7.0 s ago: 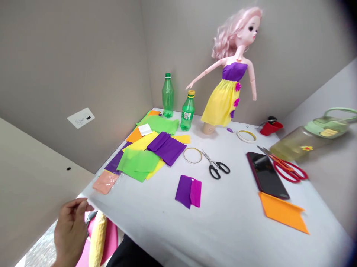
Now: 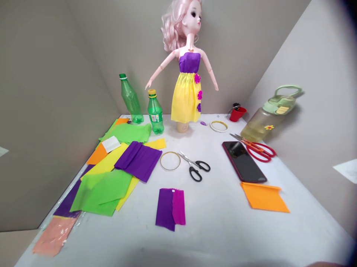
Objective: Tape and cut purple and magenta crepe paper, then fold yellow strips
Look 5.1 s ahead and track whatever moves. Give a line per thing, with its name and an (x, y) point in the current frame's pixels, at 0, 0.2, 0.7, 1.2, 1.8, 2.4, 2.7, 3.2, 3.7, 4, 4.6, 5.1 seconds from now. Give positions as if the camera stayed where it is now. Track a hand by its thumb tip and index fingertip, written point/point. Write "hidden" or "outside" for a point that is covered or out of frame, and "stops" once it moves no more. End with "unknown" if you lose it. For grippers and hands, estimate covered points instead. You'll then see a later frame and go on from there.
thin roll of white tape: (170, 161) (170, 161) (170, 161) (170, 161) (173, 160) (176, 158) (176, 159) (177, 160) (174, 157) (174, 157) (169, 159) (170, 164)
black-handled scissors: (193, 165) (193, 165) (193, 165) (193, 165) (196, 164) (196, 179) (196, 179) (198, 178) (192, 175) (192, 176) (201, 161) (201, 163)

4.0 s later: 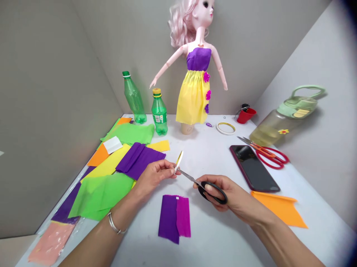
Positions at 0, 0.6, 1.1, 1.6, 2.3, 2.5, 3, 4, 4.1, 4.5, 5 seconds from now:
thin roll of white tape: (178, 161) (173, 163) (174, 168) (174, 168) (174, 168) (174, 168) (174, 168) (174, 167) (175, 168) (174, 168) (182, 163)
black-handled scissors: (200, 185) (209, 166) (208, 169) (208, 169) (208, 169) (208, 169) (208, 169) (203, 173) (199, 179) (194, 182) (196, 181)
left hand: (178, 170)/(175, 171) (174, 180)/(176, 182) (172, 203)/(174, 206) (173, 205)/(172, 209) (174, 202)/(173, 209) (172, 201)/(171, 205) (171, 203)/(169, 204) (176, 176)/(173, 183) (175, 176)/(173, 180) (175, 177)/(173, 180) (174, 172)/(173, 173)
right hand: (202, 185)/(195, 190) (211, 175)/(213, 167) (192, 192)/(190, 197) (187, 201)/(189, 207) (185, 212)/(183, 218) (184, 212)/(183, 218) (184, 208)/(180, 216) (212, 177)/(208, 166) (211, 177)/(205, 166) (200, 193)/(195, 181) (202, 179)/(191, 174)

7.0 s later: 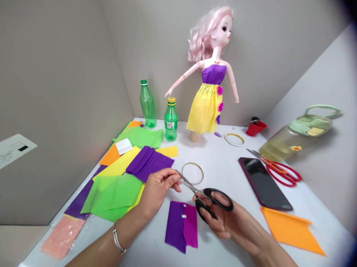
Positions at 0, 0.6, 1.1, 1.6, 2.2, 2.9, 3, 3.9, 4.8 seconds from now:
thin roll of white tape: (192, 174) (192, 174) (192, 174) (192, 174) (191, 172) (200, 193) (199, 193) (202, 193) (186, 173)
black-handled scissors: (202, 196) (203, 195) (217, 177) (222, 171) (217, 175) (219, 174) (219, 174) (219, 174) (226, 180)
left hand: (182, 174)/(181, 179) (181, 175)/(177, 168) (174, 170)/(175, 167) (185, 186)/(192, 181) (189, 185)/(188, 186) (197, 199)/(199, 204) (196, 198)/(196, 204) (198, 200)/(197, 194) (181, 174)/(174, 176)
right hand: (212, 193)/(200, 195) (213, 193)/(200, 196) (226, 177)/(212, 179) (228, 172)/(218, 173) (221, 185)/(220, 178) (212, 197)/(201, 189) (212, 198)/(199, 189) (214, 197)/(202, 189) (228, 185)/(218, 171)

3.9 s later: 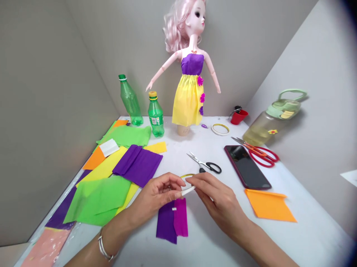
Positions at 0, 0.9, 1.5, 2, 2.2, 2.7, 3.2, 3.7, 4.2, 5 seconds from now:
thin roll of white tape: (187, 185) (171, 167) (176, 168) (177, 168) (177, 166) (182, 171) (179, 184) (179, 184) (176, 178) (171, 181)
black-handled scissors: (203, 165) (209, 170) (193, 193) (197, 193) (195, 193) (208, 186) (204, 169) stops
short strip of white tape: hidden hidden hidden (172, 175) (171, 175) hidden hidden hidden hidden (175, 223)
left hand: (183, 192)/(183, 187) (166, 169)/(160, 172) (171, 173)/(168, 177) (173, 176)/(171, 181) (171, 174)/(173, 179) (177, 183)/(177, 180) (181, 196)/(177, 184) (184, 199)/(178, 186) (181, 191)/(180, 182) (162, 217)/(167, 205)
right hand: (198, 187)/(187, 181) (211, 173)/(203, 161) (212, 191)/(180, 199) (205, 186)/(183, 199) (209, 195)/(182, 199) (229, 191)/(190, 193) (210, 175)/(208, 171) (191, 199)/(189, 195) (197, 190)/(201, 197) (181, 225)/(182, 233)

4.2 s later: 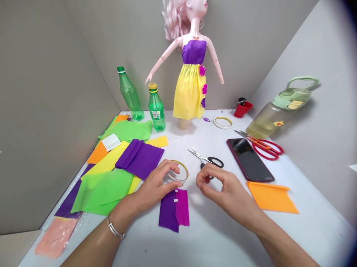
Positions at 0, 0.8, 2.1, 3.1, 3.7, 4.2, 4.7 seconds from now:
left hand: (182, 183)/(181, 175) (164, 208)/(168, 197) (170, 208)/(171, 202) (168, 206)/(173, 200) (169, 205)/(172, 199) (173, 195)/(170, 196) (171, 175)/(176, 174)
right hand: (199, 182)/(202, 188) (183, 215)/(184, 223) (185, 214)/(186, 225) (191, 215)/(193, 227) (185, 212)/(187, 225) (184, 209)/(186, 222) (191, 189)/(191, 197)

